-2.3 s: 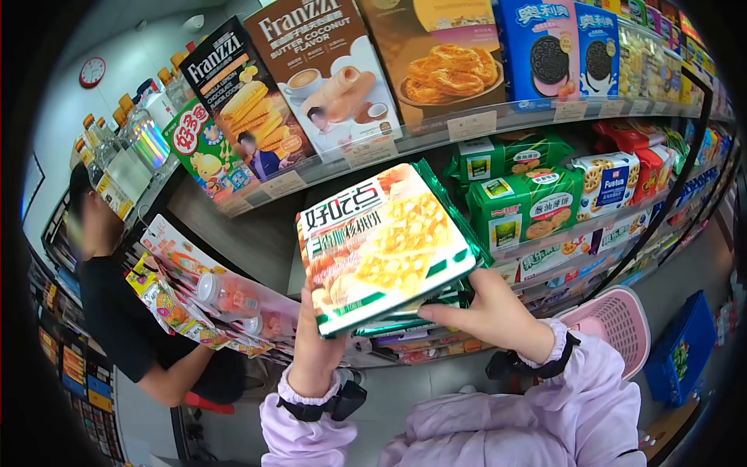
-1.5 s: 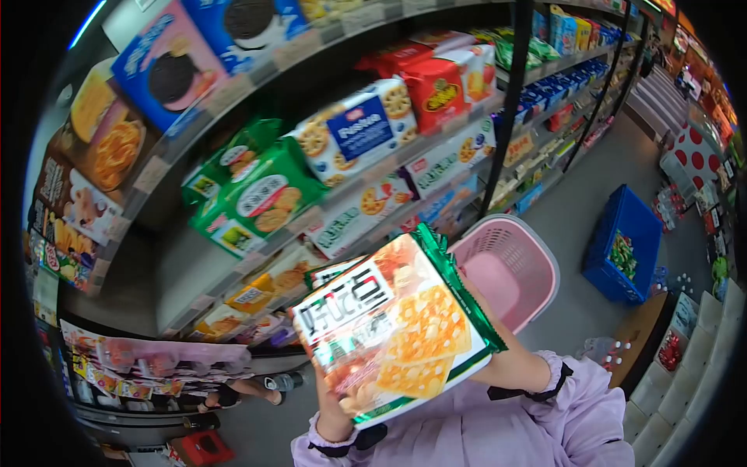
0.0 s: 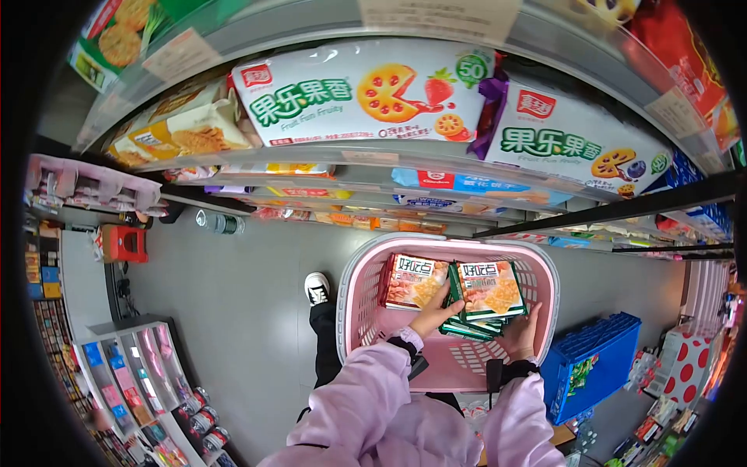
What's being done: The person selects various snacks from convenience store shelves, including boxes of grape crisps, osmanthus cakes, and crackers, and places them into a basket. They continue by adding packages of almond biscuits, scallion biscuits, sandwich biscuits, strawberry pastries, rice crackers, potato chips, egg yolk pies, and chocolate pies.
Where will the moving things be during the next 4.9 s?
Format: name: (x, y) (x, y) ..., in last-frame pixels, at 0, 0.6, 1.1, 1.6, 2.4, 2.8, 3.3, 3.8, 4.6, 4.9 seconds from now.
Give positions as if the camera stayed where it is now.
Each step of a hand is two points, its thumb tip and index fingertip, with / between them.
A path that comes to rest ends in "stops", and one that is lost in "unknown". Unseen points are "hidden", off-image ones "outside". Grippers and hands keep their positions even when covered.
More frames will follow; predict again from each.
stack of green-edged walnut biscuit packs: (488, 292) (486, 290) (478, 297) (479, 291) (482, 276) (476, 279) stops
pink plastic shopping basket: (447, 313) (447, 313) (447, 313) (447, 313) (447, 313) (459, 305) (455, 308) (454, 305) (448, 297) (439, 307)
left hand: (462, 302)/(452, 277) (469, 307)/(454, 276) (454, 314)/(447, 288) (462, 313)/(477, 294) (466, 314)/(479, 290) (440, 373)/(435, 349) (393, 385)/(409, 370) (394, 379)/(402, 367) (376, 377)/(386, 353) (312, 341)/(320, 321)
right hand: (540, 302)/(502, 295) (522, 299)/(505, 292) (508, 311)/(501, 307) (475, 337)/(474, 332) (461, 314)/(457, 307) (445, 321)/(447, 322) (544, 334)/(563, 324) (530, 347)/(539, 340) (527, 343)/(546, 337) (519, 345)/(549, 331)

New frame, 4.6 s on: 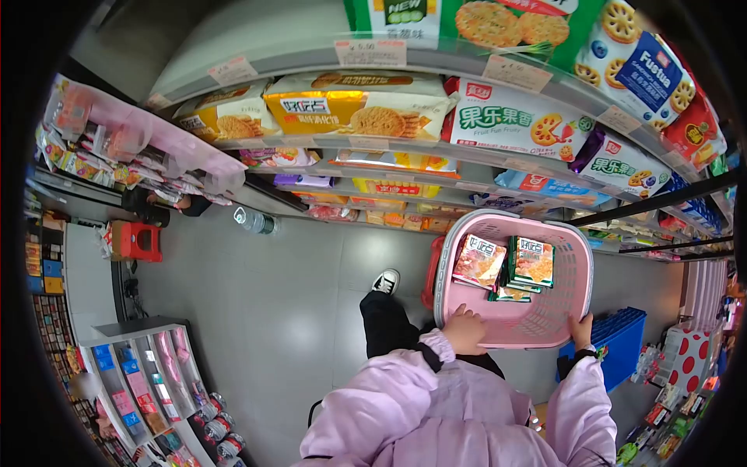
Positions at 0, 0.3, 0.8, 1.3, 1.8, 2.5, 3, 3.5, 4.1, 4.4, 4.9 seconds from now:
green scallion biscuit pack: (479, 23) (479, 23) (479, 23) outside (428, 82) (501, 302) (481, 313) (481, 315) (468, 306) stops
left hand: (477, 346)/(482, 324) (445, 312)/(450, 295) (314, 119)/(320, 80) (374, 22)/(354, 11) (290, 150)/(275, 100) (478, 313)/(478, 305) (473, 305)/(459, 307) (466, 296)/(460, 296) (412, 123)/(435, 90) outside outside
right hand: (570, 316)/(583, 311) (571, 312)/(592, 299) (586, 204)/(613, 158) (569, 67)/(597, 39) (573, 249)/(630, 199) (525, 322)/(528, 316) (502, 310)/(503, 308) (484, 307)/(487, 306) (575, 238)/(561, 189) (521, 29)/(573, 3) outside

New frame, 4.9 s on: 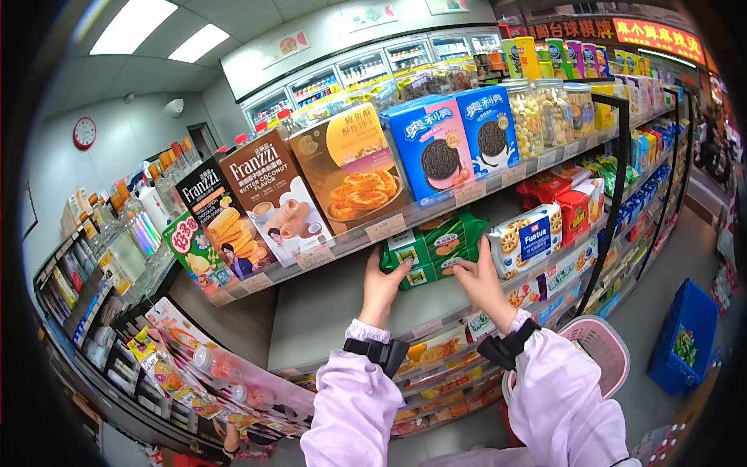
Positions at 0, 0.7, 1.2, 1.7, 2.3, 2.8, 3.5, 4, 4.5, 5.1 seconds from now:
green scallion biscuit pack: (434, 242) (417, 302) (540, 393) (531, 391) (536, 388) (527, 388) stops
green scallion biscuit pack: (434, 269) (434, 269) (434, 269) (434, 269) (434, 269) (434, 269) (428, 265) (439, 294) (558, 387) (557, 402)
left hand: (407, 261)/(389, 242) (387, 342)/(376, 326) (523, 399)/(516, 389) (535, 400)/(528, 399) (542, 388)/(537, 378) (406, 274)/(382, 270) (389, 268)/(390, 272) (390, 335)/(376, 318) (533, 410)/(524, 398) (546, 423)/(538, 423)
right hand: (457, 269)/(482, 236) (492, 323)/(495, 296) (578, 386)/(579, 376) (576, 370)/(575, 366) (572, 368)/(567, 356) (480, 283)/(483, 248) (465, 279)/(475, 253) (501, 321)/(500, 294) (590, 394)/(589, 383) (583, 399)/(583, 397)

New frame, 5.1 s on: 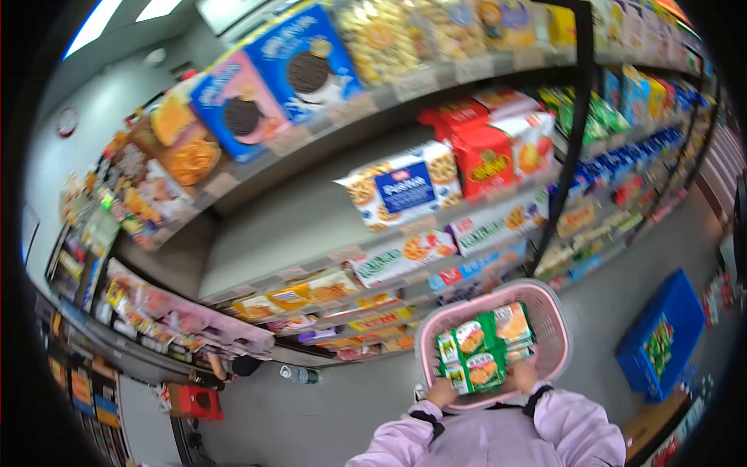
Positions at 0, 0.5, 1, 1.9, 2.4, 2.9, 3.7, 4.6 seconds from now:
white and blue Fustua sandwich biscuit pack: (402, 186) (402, 186) (403, 186) (453, 334) (461, 333) stops
red and white strawberry pastry pack: (503, 153) (503, 153) (503, 153) (503, 153) (503, 153) (501, 151) (499, 186) (525, 328)
left hand: (457, 392)/(451, 388) (450, 371)/(447, 361) (370, 216)/(347, 193) (432, 345)/(435, 344) (447, 349)/(442, 335) (462, 192)/(441, 168) (457, 236)/(454, 231) (510, 312)/(508, 309)
right hand: (504, 380)/(506, 376) (500, 354)/(497, 338) (446, 221)/(464, 176) (479, 342)/(482, 320) (487, 341)/(493, 325) (538, 169)/(554, 136) (546, 219)/(571, 176) (533, 349)/(535, 345)

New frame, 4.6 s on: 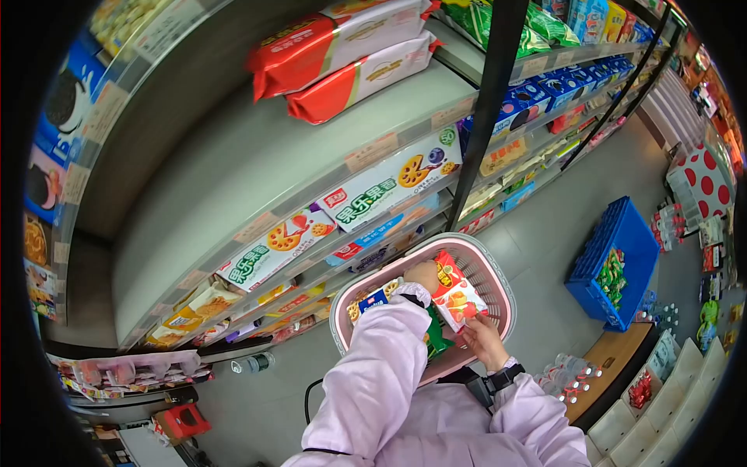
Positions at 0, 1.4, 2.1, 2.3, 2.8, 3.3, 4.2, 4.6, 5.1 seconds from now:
red and white strawberry pastry pack: (454, 292) (462, 303) (474, 308) (472, 323) (465, 327) stops
pair of red and white strawberry pastry packs: (347, 56) (347, 56) (347, 56) (347, 56) (347, 56) (348, 54) (313, 159) (426, 271) (463, 297)
left hand: (433, 275)/(430, 271) (461, 331)/(465, 313) (467, 334)/(471, 320) (467, 348)/(468, 335) (287, 99)/(231, 92) (292, 78)/(263, 62) (245, 266)/(197, 213) (346, 347)/(318, 301) (427, 298)/(429, 274)
right hand: (469, 319)/(470, 310) (466, 322)/(461, 319) (480, 319)/(476, 312) (478, 312)/(475, 297) (403, 58)/(445, 17) (405, 53)/(440, 12) (428, 253)/(467, 138) (488, 342)/(540, 274) (476, 344)/(496, 318)

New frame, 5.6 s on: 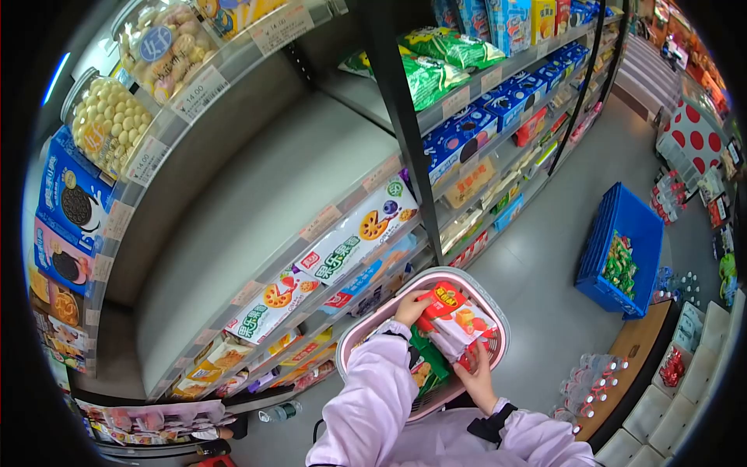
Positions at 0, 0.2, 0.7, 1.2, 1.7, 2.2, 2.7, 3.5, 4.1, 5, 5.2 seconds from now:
bunch of green rice cracker bags: (426, 64) (426, 64) (426, 64) (426, 64) (426, 64) (426, 64) (426, 64) (421, 59) (415, 62) (437, 41) (455, 45)
left hand: (433, 298)/(433, 293) (428, 296)/(421, 284) (411, 392)/(410, 374) (399, 442)/(397, 420) (408, 450)/(406, 432) (568, 357)/(561, 341) (517, 253)/(499, 229) (419, 66)/(375, 74) (409, 59)/(392, 75) (442, 30)/(388, 42) (471, 48)/(407, 49)
right hand: (455, 366)/(478, 340) (458, 368)/(474, 340) (478, 372)/(478, 353) (424, 450)/(415, 431) (477, 458)/(469, 437) (627, 340)/(618, 326) (621, 228)/(602, 198) (455, 43)/(457, 29) (455, 32)/(436, 35) (494, 14)/(460, 6) (520, 33)/(484, 17)

